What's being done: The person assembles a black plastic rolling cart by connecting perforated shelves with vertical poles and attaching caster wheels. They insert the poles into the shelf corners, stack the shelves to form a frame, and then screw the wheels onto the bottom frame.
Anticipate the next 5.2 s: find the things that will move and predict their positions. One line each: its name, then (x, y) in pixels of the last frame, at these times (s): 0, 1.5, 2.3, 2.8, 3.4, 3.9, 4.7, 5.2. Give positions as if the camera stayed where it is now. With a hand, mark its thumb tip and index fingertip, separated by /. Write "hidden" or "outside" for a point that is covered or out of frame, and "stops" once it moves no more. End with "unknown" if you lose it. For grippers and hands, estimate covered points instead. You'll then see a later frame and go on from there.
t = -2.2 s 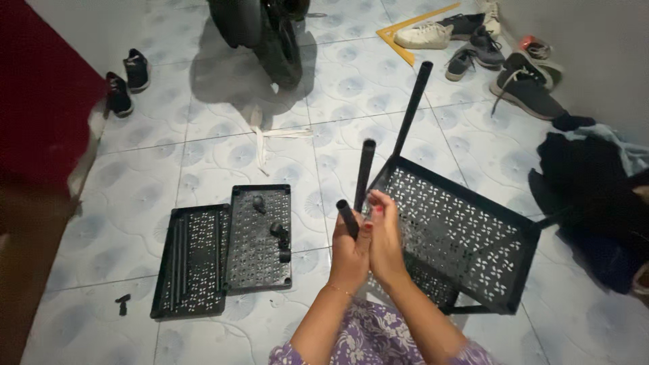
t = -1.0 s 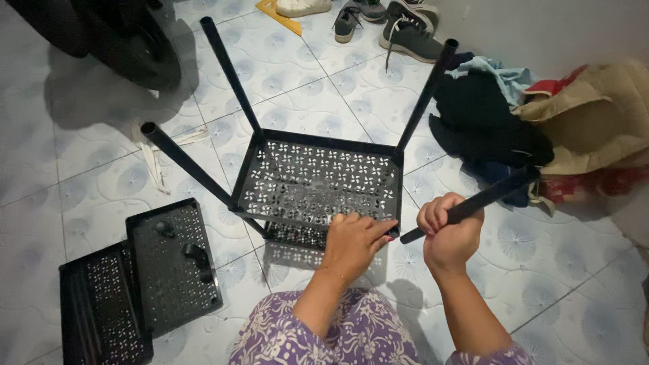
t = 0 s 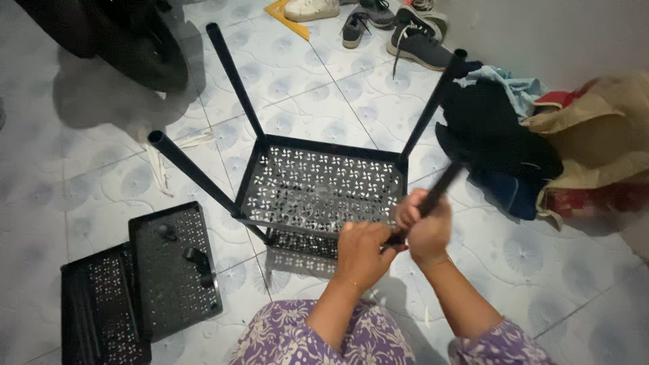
black cart frame with shelves and poles: (322, 191) (364, 196) stops
black pole: (431, 201) (299, 200) stops
black perforated shelf tray: (174, 270) (174, 270) (174, 270) (188, 285) (185, 278) (198, 278) (195, 277) (116, 276)
left hand: (403, 249)/(393, 244) (194, 215)/(199, 197) (191, 285)/(177, 286) (176, 319)/(163, 309) (205, 296)/(176, 289) (199, 289)/(212, 276) (181, 278)/(192, 279) (128, 308)/(124, 293)
right hand: (431, 195)/(417, 220) (287, 173)/(272, 169) (226, 251)/(225, 246) (240, 264)/(242, 251) (226, 255)/(231, 258) (226, 250)/(221, 258) (229, 247)/(224, 259) (216, 232)/(221, 207)

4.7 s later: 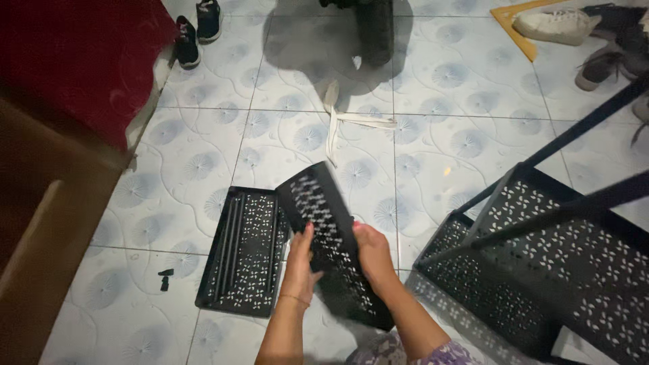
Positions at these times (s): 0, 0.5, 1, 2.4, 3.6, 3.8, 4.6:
black perforated shelf tray: (333, 243) (298, 221) (261, 206) (648, 324) outside outside outside
left hand: (306, 231)/(304, 232) (269, 238)/(266, 221) (93, 219)/(123, 185) (474, 188)/(470, 202) (491, 192)/(499, 197) (494, 191)/(500, 195) (513, 191)/(520, 202)
right hand: (356, 226)/(345, 233) (368, 213)/(383, 192) (419, 187)/(428, 155) outside (530, 182)/(514, 182) (513, 183)/(506, 189) (514, 192)/(508, 202)

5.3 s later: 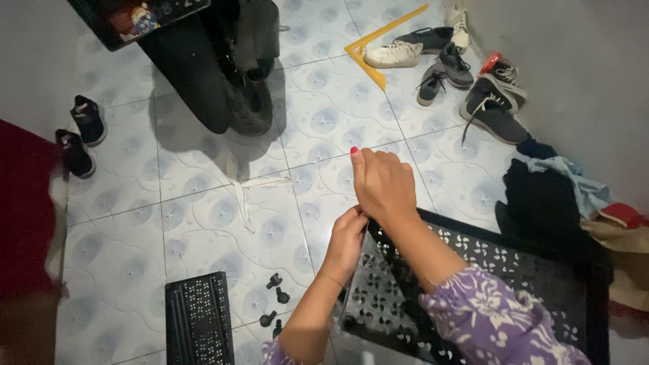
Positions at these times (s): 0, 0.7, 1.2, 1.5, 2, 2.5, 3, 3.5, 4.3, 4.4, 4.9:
black cart frame with shelves and poles: hidden hidden hidden hidden hidden (350, 275) (347, 261) hidden hidden hidden hidden
black perforated shelf tray: (472, 294) (454, 275) (465, 249) (476, 252) (472, 249) (396, 222) (388, 208) (380, 205) (390, 208) (386, 200) (377, 190)
left hand: (364, 213)/(377, 207) (335, 274)/(349, 281) (348, 248)/(367, 243) (345, 247)/(360, 234) (334, 234)/(358, 238) (262, 217)/(277, 216) (438, 248)/(431, 220) (453, 261)/(461, 226) (476, 249)/(467, 210) (493, 248)/(492, 198) (463, 253)/(493, 203)
right hand: (355, 153)/(363, 168) (308, 241)/(314, 245) (323, 231)/(331, 236) (330, 229)/(335, 228) (336, 233)/(338, 216) (399, 299)/(392, 262) (480, 228)/(469, 222) (480, 224)/(467, 223) (479, 256)/(457, 251) (476, 249)/(481, 232) (466, 224)/(474, 202)

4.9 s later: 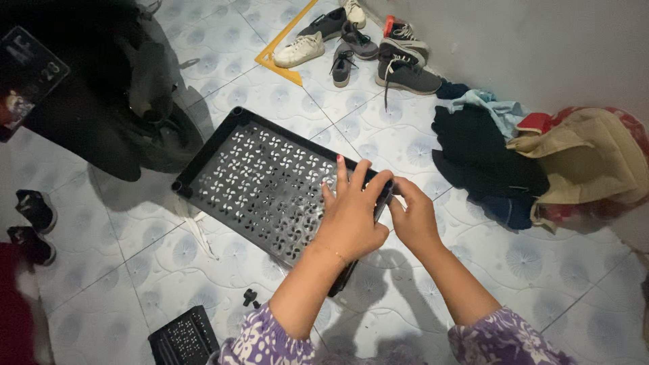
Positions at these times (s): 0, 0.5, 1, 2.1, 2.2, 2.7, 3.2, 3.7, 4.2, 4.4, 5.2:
black cart frame with shelves and poles: hidden hidden hidden hidden hidden (288, 237) (322, 260) (308, 264) (323, 262) (326, 265) (279, 228)
black perforated shelf tray: (282, 195) (278, 195) (309, 164) (327, 155) (330, 150) (330, 160) (335, 167) (335, 173) (338, 170) (332, 169) (318, 202)
left hand: (379, 228)/(389, 174) (372, 227)/(384, 185) (349, 259)/(383, 218) (374, 232)/(370, 194) (375, 231)/(372, 192) (346, 188)/(363, 185) (365, 279)/(369, 269) (362, 267)/(356, 249) (267, 186)/(259, 192) (269, 195)/(287, 221) (296, 246)/(263, 232)
right hand: (388, 199)/(388, 176) (380, 208)/(384, 188) (364, 253)/(366, 229) (353, 254)/(343, 244) (354, 256)/(342, 243) (391, 200)/(392, 190) (357, 198)/(371, 182) (355, 212)/(363, 198) (352, 206)/(368, 182) (357, 205)/(369, 181) (382, 181)/(365, 157)

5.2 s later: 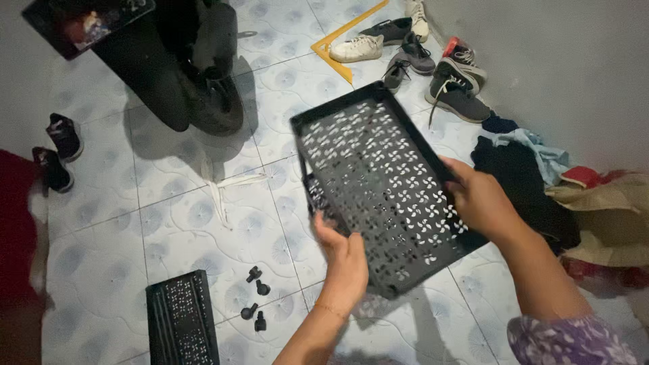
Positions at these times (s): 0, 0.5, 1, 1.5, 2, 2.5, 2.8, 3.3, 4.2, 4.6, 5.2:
black cart frame with shelves and poles: (324, 208) (375, 273) (386, 199) (386, 199) (386, 199) (386, 199) (386, 199) (386, 199) (386, 199) hidden hidden
black perforated shelf tray: (385, 191) (409, 220) (453, 213) stops
bunch of black poles: (165, 324) (165, 324) (165, 324) (165, 324) (165, 324) (165, 324) (175, 302) (180, 281) (288, 154) (342, 137) (345, 156)
black pole: hidden hidden hidden hidden hidden (217, 271) (228, 277) (218, 280) (355, 133) (426, 117) (453, 127)
left hand: (353, 228)/(321, 207) (309, 188)/(296, 175) (262, 162)/(275, 147) (156, 223)/(168, 206) (135, 293)/(132, 286) (192, 295)/(172, 301) (216, 296)/(183, 307) (215, 280)/(210, 280) (335, 166)/(327, 166) (363, 159)/(348, 152) (364, 182)/(347, 177)
right hand: (452, 187)/(441, 159) (471, 192)/(448, 164) (431, 153)/(422, 139) (288, 172)/(275, 167) (203, 238)/(198, 240) (219, 274)/(220, 265) (228, 289)/(229, 262) (217, 287)/(218, 274) (355, 171)/(352, 149) (413, 142)/(414, 119) (419, 142)/(417, 161)

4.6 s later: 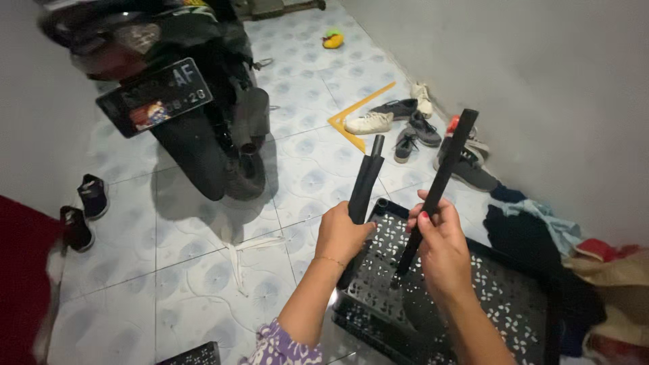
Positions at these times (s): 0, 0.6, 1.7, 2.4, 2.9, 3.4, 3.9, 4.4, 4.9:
bunch of black poles: (359, 208) (365, 221) (364, 222) (363, 224) (364, 225) (384, 223) (477, 243) (476, 257) (495, 258)
black pole: (436, 193) (462, 202) (423, 197) (404, 180) (409, 186) (383, 190) stops
black pole: hidden hidden hidden hidden hidden hidden (461, 217) (555, 229) (590, 256)
left hand: (375, 225)/(360, 218) (377, 247)/(360, 242) (381, 242)/(377, 229) (377, 246)/(374, 235) (378, 245)/(370, 235) (379, 239)/(370, 243) (442, 277)/(437, 261) (481, 255)/(468, 248) (488, 274)/(475, 267)
right hand: (423, 211)/(421, 190) (428, 211)/(427, 228) (388, 201)/(394, 225) (375, 193)/(383, 215) (375, 199)/(382, 220) (390, 220)/(401, 204) (452, 256)/(440, 245) (537, 220)/(533, 234) (562, 236)/(559, 272)

